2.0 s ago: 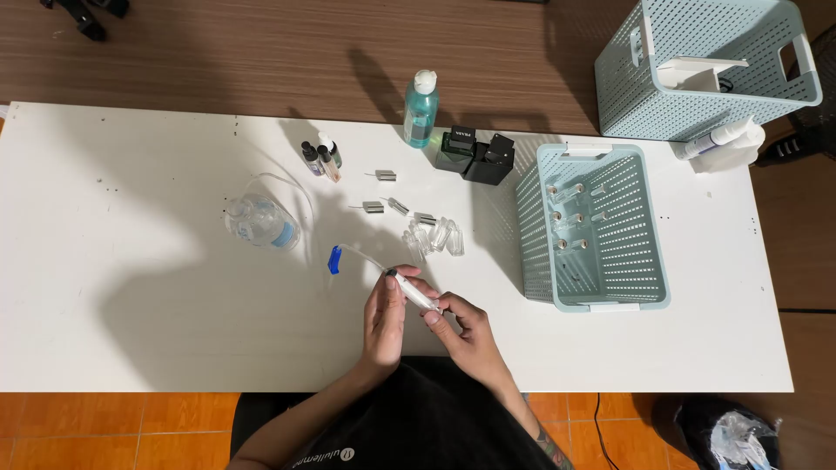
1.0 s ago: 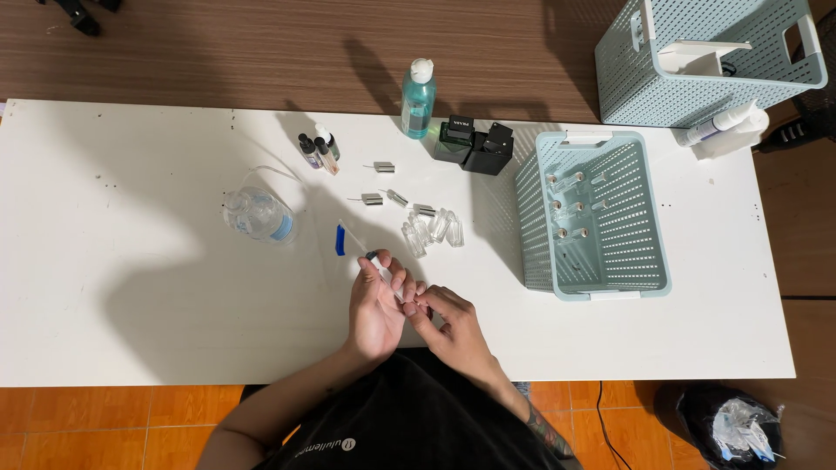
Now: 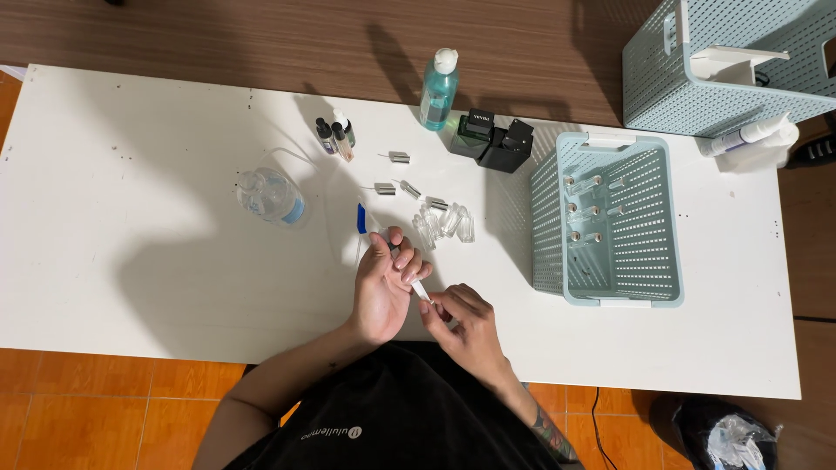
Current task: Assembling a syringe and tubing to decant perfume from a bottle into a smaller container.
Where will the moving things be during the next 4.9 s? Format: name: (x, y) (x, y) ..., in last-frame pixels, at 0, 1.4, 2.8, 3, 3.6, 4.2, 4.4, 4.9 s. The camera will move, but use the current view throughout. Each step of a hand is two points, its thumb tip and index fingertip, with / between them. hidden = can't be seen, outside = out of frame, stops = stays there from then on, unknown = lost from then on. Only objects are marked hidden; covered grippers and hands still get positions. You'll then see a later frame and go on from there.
clear plastic syringe: (408, 270) (407, 268) (446, 283) stops
clear tubing with blue roller clamp: (362, 218) (359, 206) (377, 221) (374, 220) (378, 225) (379, 225) (379, 226) (369, 236)
left hand: (369, 234)/(397, 241) (363, 220)/(391, 228) (387, 235)/(412, 228) (393, 236)/(403, 240) (407, 244)/(413, 248) (411, 246)/(417, 250) (412, 250)/(419, 252) (424, 262)/(428, 258)
right hand: (423, 300)/(425, 305) (426, 305)/(430, 310) (485, 299)/(455, 298) (486, 299)/(458, 302) (486, 299)/(463, 311) (486, 296)/(469, 312) (488, 297)/(472, 314) (481, 284)/(468, 302)

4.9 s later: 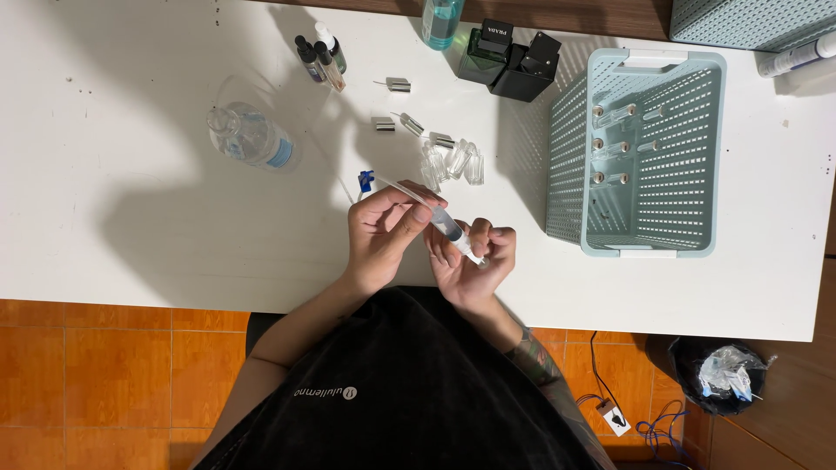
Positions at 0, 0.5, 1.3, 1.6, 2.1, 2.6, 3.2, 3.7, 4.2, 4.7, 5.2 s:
clear plastic syringe: (456, 235) (460, 240) (459, 233) (467, 221) (465, 217) (468, 234) (459, 215) (460, 210) (455, 206) (444, 211) (426, 212)
clear tubing with blue roller clamp: (366, 181) (373, 200) (383, 200) (399, 185) (400, 169) (402, 208) (407, 160) (399, 160) (396, 163) (397, 166) (401, 159)
left hand: (429, 212)/(435, 207) (447, 228)/(449, 218) (455, 242)/(454, 206) (473, 235)/(467, 209) (477, 229)/(475, 203) (480, 243)/(477, 216) (428, 201)/(449, 177) (430, 199)/(446, 177) (429, 199)/(441, 177) (406, 197)/(439, 182) (387, 194)/(423, 188)
right hand: (493, 233)/(478, 252) (475, 228)/(480, 251) (479, 218)/(491, 244) (473, 210)/(486, 236) (476, 202)/(484, 230) (467, 203)/(471, 226) (513, 249)/(459, 201) (522, 235)/(469, 204) (518, 224)/(470, 201) (497, 231)/(461, 213) (462, 239)/(455, 206)

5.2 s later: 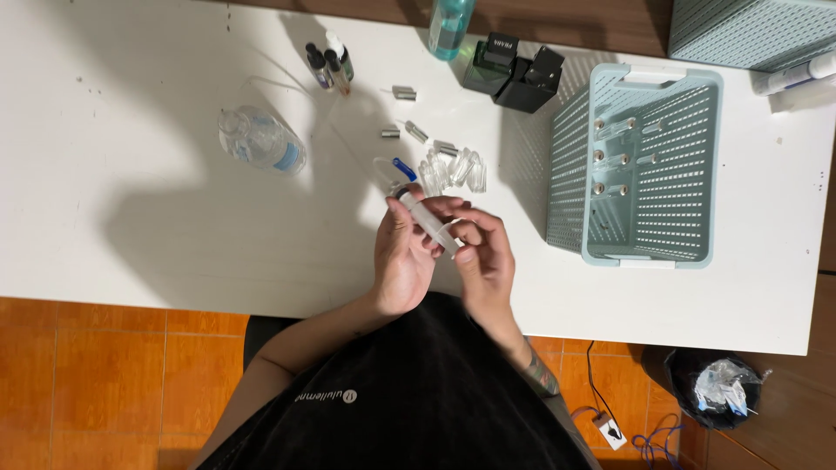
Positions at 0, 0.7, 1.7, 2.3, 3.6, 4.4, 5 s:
clear plastic syringe: (427, 221) (402, 223) (404, 234) (405, 236) (538, 173) (557, 203) (532, 216)
clear tubing with blue roller clamp: (404, 168) (384, 160) (369, 157) (359, 152) (468, 234) (465, 245) (448, 267)
left hand: (389, 202)/(424, 197) (360, 190)/(391, 191) (345, 181)/(379, 183) (339, 179)/(377, 175) (479, 233)/(482, 228) (476, 247)/(480, 266) (435, 246)/(446, 249)
right hand: (462, 248)/(455, 216) (422, 242)/(430, 275) (425, 251)/(431, 284) (423, 255)/(435, 287) (537, 195)/(513, 165) (551, 223)/(525, 213) (481, 240)/(477, 226)

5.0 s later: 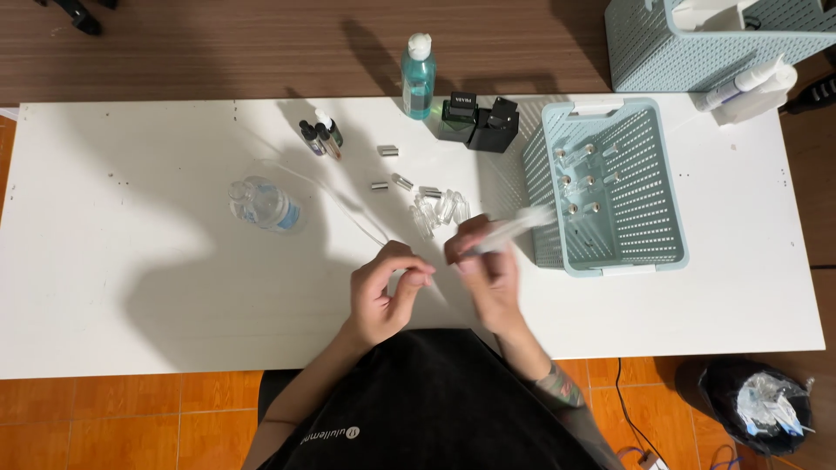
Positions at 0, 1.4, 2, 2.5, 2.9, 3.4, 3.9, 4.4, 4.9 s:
clear plastic syringe: (503, 234) (451, 253) (450, 251) (451, 258) (455, 259) (445, 256) (512, 252) (499, 260) (480, 252)
clear tubing with blue roller clamp: (435, 286) (414, 250) (418, 248) (421, 260) (418, 253) (421, 272) (330, 261) (364, 244) (357, 259)
left hand: (421, 268)/(432, 271) (408, 235)/(422, 224) (410, 236)/(422, 226) (420, 248)/(427, 244) (437, 259)/(442, 259) (426, 257)/(434, 252) (349, 251)/(355, 246) (378, 251)/(370, 224) (425, 246)/(410, 214)
right hand: (462, 260)/(459, 250) (425, 261)/(422, 249) (421, 263)/(418, 249) (424, 270)/(419, 261) (435, 273)/(430, 272) (453, 279)/(431, 246) (532, 263)/(506, 237) (488, 275)/(498, 258) (499, 309)/(475, 256)

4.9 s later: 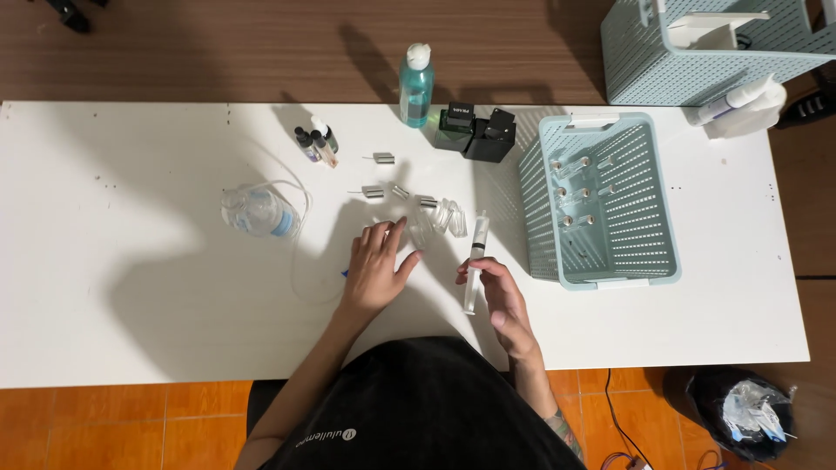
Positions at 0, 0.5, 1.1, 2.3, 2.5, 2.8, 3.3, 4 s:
clear plastic syringe: (475, 264) (478, 264) (478, 267) (521, 284) (520, 287) (509, 287) (502, 281) (502, 277)
small clear glass vial: (415, 232) (424, 232) (416, 239) (410, 247) (417, 248) stops
left hand: (419, 254)/(404, 222) (435, 247)/(414, 220) (424, 258)/(408, 224) (429, 257)/(424, 234) (435, 259)/(429, 237) stops
right hand: (494, 322)/(471, 267) (465, 307)/(472, 257) (469, 314)/(473, 260) (591, 339)/(530, 279) (598, 338)/(526, 284) (587, 319)/(515, 283) (576, 309)/(505, 279) (573, 301)/(504, 269)

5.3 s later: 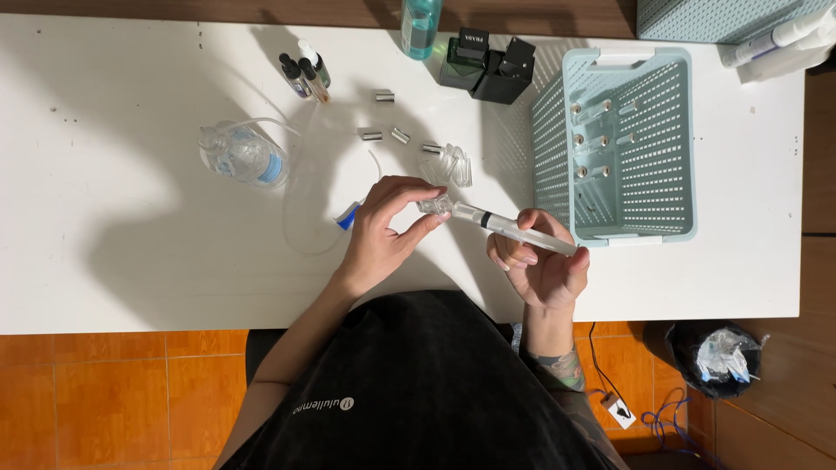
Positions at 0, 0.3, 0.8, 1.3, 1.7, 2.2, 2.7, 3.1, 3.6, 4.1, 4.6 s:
clear plastic syringe: (513, 230) (513, 227) (509, 225) (507, 226) (506, 226) (503, 227) (500, 226) (489, 224) (375, 160) (190, 125) hidden
small clear glass vial: (435, 205) (435, 203) (434, 202) (433, 205) (432, 205) (431, 204) (428, 206) (420, 204) (364, 200) (342, 214) (347, 208)
left hand: (443, 214)/(440, 191) (445, 213)/(441, 191) (443, 212)/(440, 189) (442, 214)/(439, 191) (442, 215)/(439, 192) (442, 215)/(436, 191) (438, 216)/(434, 193) (430, 214)/(424, 192) (376, 210)/(368, 190) (354, 222)/(348, 203) (362, 216)/(352, 196)
right hand: (590, 253)/(521, 222) (589, 254)/(523, 224) (579, 247)/(524, 223) (576, 249)/(527, 226) (573, 249)/(527, 228) (568, 248)/(525, 230) (563, 245)/(522, 227) (546, 244)/(507, 223) (431, 166)/(395, 153) (187, 102)/(178, 119) (169, 128)/(158, 133)

